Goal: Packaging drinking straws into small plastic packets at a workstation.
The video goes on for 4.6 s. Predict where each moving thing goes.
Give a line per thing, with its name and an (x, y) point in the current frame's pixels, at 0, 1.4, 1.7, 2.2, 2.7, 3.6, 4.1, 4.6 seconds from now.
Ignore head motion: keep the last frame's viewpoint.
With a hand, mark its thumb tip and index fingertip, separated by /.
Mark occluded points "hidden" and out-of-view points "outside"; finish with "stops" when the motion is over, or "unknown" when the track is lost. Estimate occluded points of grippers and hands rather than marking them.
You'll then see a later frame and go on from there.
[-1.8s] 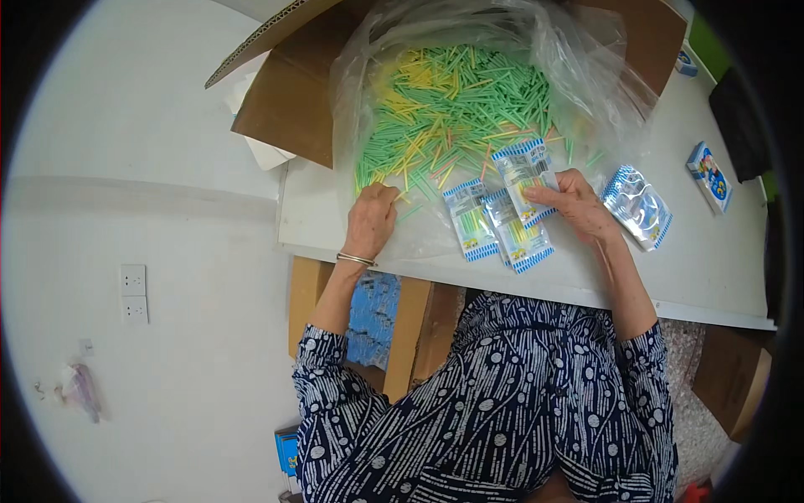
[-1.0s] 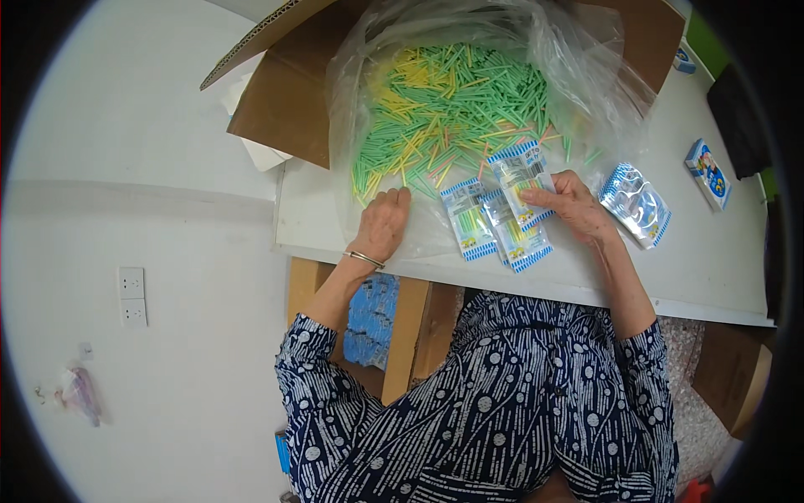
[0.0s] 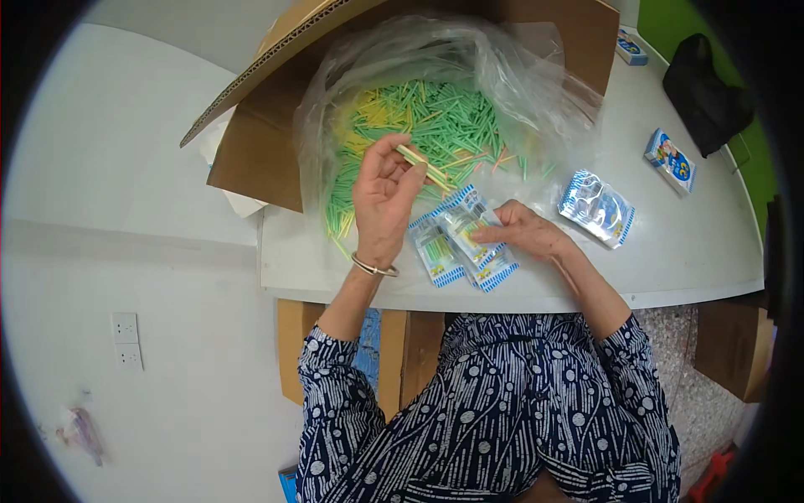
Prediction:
blue-striped plastic packet: (472, 226) (483, 231) (476, 230) (495, 256) (485, 263) stops
blue-striped plastic packet: (597, 209) (597, 209) (597, 209) (597, 209) (588, 203) (616, 201) (618, 196) (572, 206)
bunch of green, yellow and pink straws: hidden hidden hidden hidden hidden hidden (356, 170) (349, 194)
left hand: (422, 169)/(407, 136) (481, 207)/(484, 197) (491, 214)/(482, 189) (492, 246)/(486, 220) (409, 198)/(386, 170) (386, 182)/(385, 171) (351, 166)/(352, 163) (356, 187)/(352, 188)
right hand: (473, 236)/(494, 242) (493, 238)/(488, 241) (492, 240)/(490, 243) (503, 271)/(511, 259) (580, 200)/(594, 179) (620, 200)/(629, 187) (625, 197)/(628, 208) (541, 210)/(538, 206)

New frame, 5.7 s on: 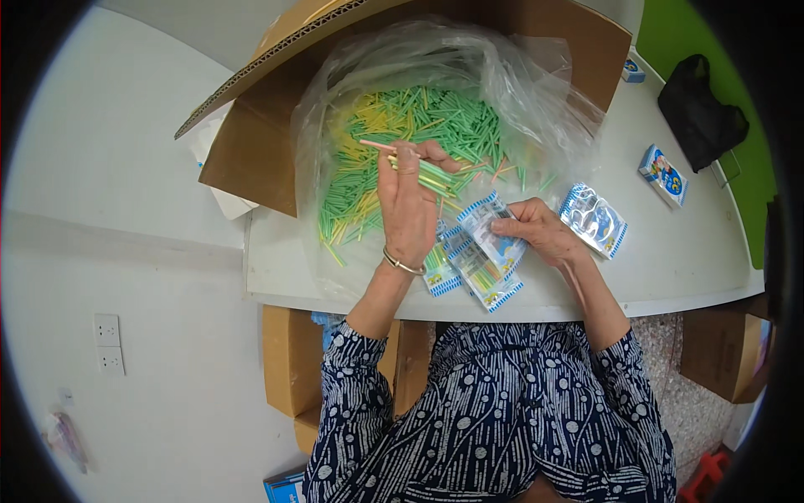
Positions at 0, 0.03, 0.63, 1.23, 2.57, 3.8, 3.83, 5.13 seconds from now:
blue-striped plastic packet: (494, 235) (496, 235) (496, 235) (504, 239) (503, 246) (511, 244) (511, 242) (513, 234)
bunch of green, yellow and pink straws: (422, 172) (425, 172) (440, 179) (472, 203) (463, 209) (475, 207) (476, 207) (486, 214)
left hand: (403, 150)/(417, 148) (409, 150)/(423, 149) (426, 157)/(440, 159) (466, 190)/(474, 188) (451, 187)/(464, 186) (469, 187)/(475, 187) (469, 188)/(474, 187) (490, 209)/(494, 193)
right hand: (493, 227)/(484, 226) (494, 226)/(484, 225) (496, 227)/(490, 230) (502, 231)/(497, 235) (515, 241)/(505, 243) (523, 241)/(512, 240) stops

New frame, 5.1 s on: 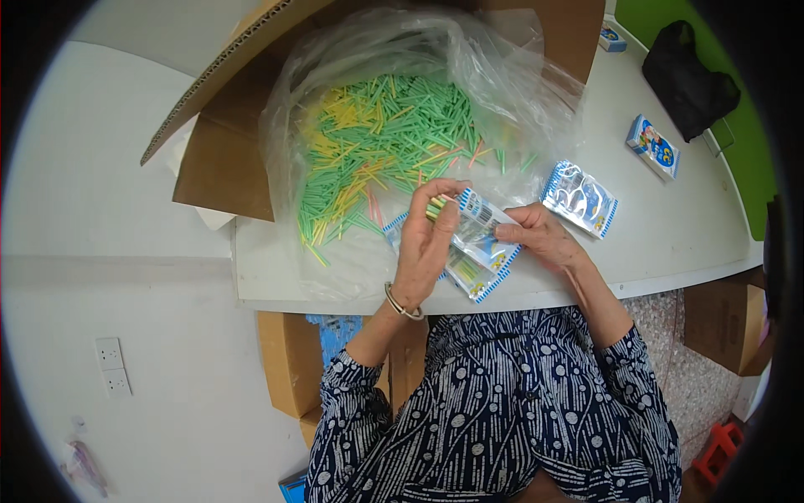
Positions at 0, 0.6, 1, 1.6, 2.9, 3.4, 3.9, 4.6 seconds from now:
blue-striped plastic packet: (482, 230) (464, 196) (475, 202) (491, 224) (477, 234) (478, 238) (477, 262) (468, 263)
left hand: (451, 205)/(456, 184) (490, 199)/(479, 158) (506, 211)/(498, 165) (410, 237)/(406, 212) (431, 175)/(417, 150) (481, 224)/(480, 203) (460, 251)/(454, 227) (415, 207)/(404, 159)
right hand: (495, 231)/(480, 230) (502, 215)/(483, 206) (504, 237)/(504, 237) (472, 255)/(484, 253) (485, 253)/(492, 252) (491, 256)/(497, 263) (564, 211)/(575, 183) (576, 196)/(593, 171)

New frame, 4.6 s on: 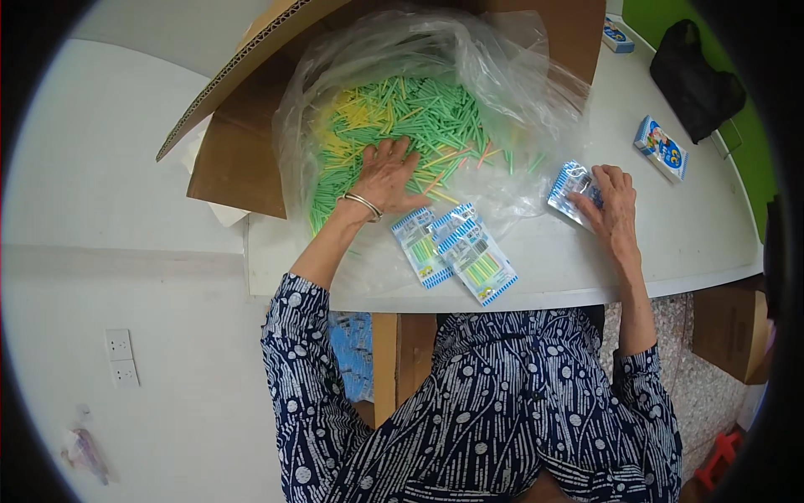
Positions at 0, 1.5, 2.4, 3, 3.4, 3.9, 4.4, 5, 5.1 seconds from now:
blue-striped plastic packet: (582, 196) (568, 210) (555, 225) (542, 228) (532, 230) (521, 231) (505, 231) (462, 192) (460, 190)
bunch of yellow, green and pink straws: hidden hidden hidden (322, 185) (313, 196) (306, 207) (326, 207) (394, 160) (392, 160)
left hand: (423, 204)/(413, 157) (372, 178)/(367, 155) (378, 175)/(380, 159) (311, 167)/(320, 167) (297, 177)/(305, 176) (314, 198)/(314, 196) (330, 199)/(332, 198) (421, 165)/(418, 161) (417, 163)/(413, 161)
right hand: (580, 194)/(596, 170) (561, 198)/(556, 200) (546, 217)/(550, 218) (508, 221)/(508, 220) (487, 229)/(490, 227) (461, 235)/(469, 232) (463, 234)/(487, 245) (437, 179)/(436, 183) (435, 177)/(434, 183)

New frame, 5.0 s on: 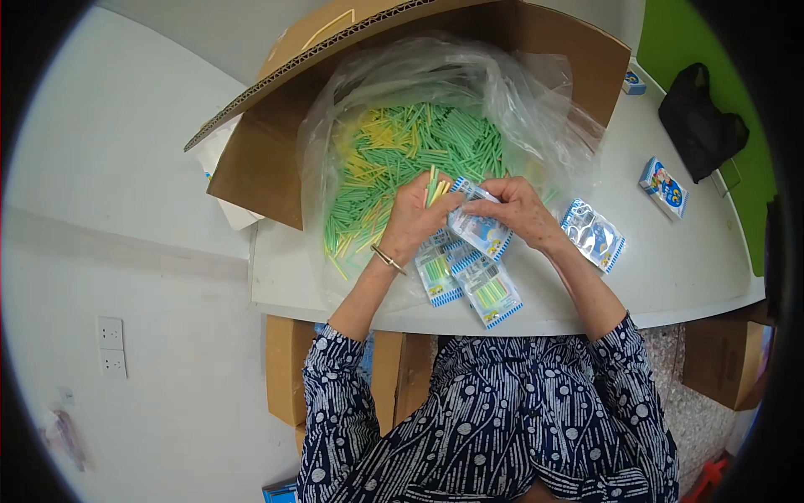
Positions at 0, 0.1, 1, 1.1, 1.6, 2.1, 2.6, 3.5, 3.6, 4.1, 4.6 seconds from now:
blue-striped plastic packet: (479, 219) (477, 216) (472, 231) (471, 231) (477, 237) (479, 238) (469, 227) (574, 183) (582, 186) (607, 187) (595, 185)
bunch of yellow, green and pink straws: (436, 187) (434, 187) (412, 178) (418, 176) (438, 195) (451, 204) (465, 222) hidden hidden hidden hidden
left hand: (458, 194)/(455, 190) (454, 192)/(451, 190) (397, 142)/(409, 150) (402, 140)/(417, 149) (436, 180)/(450, 184) (457, 210)/(474, 190) (443, 186)/(457, 186) (557, 281)/(576, 265) (564, 289)/(582, 276) (585, 270)/(596, 257) (581, 263)/(590, 251)
right hand: (471, 207)/(468, 210) (469, 205)/(466, 210) (480, 221)/(489, 239) (479, 222)/(483, 238) (485, 228)/(482, 237) (488, 232)/(479, 234) (483, 224)/(477, 227) (587, 185)/(574, 182) (594, 188)/(583, 186) (619, 191)/(607, 184) (605, 185)/(595, 186)

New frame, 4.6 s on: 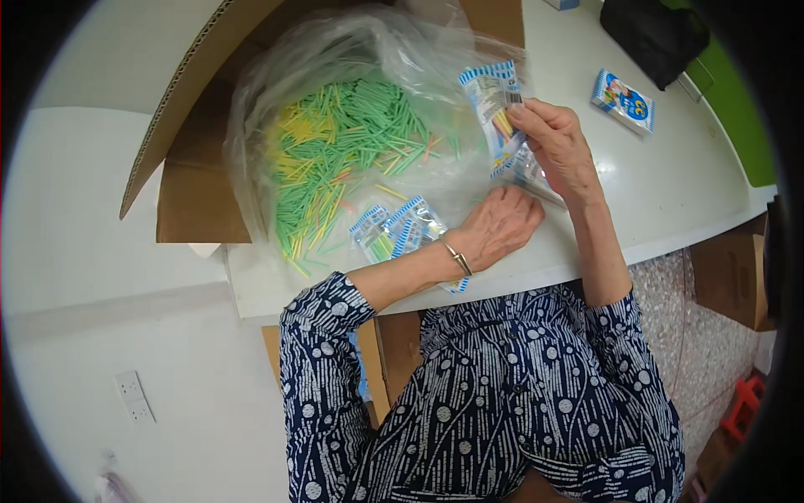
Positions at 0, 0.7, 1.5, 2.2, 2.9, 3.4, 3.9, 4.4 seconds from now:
blue-striped plastic packet: (496, 116) (455, 140) (408, 194) (412, 171) (411, 170) (429, 170) (408, 192) (423, 178)
left hand: (518, 224)/(528, 205) (379, 206)/(385, 197) (362, 165)/(350, 136) (352, 212)/(357, 200) (318, 213)/(322, 198) (335, 198)/(345, 184) (324, 148)/(311, 124) (340, 161)/(344, 151)
right hand: (512, 111)/(498, 117) (473, 132)/(462, 146) (421, 186)/(415, 191) (426, 163)/(416, 160) (426, 160)/(416, 159) (447, 160)/(437, 167) (423, 183)/(413, 190) (441, 172)/(426, 170)

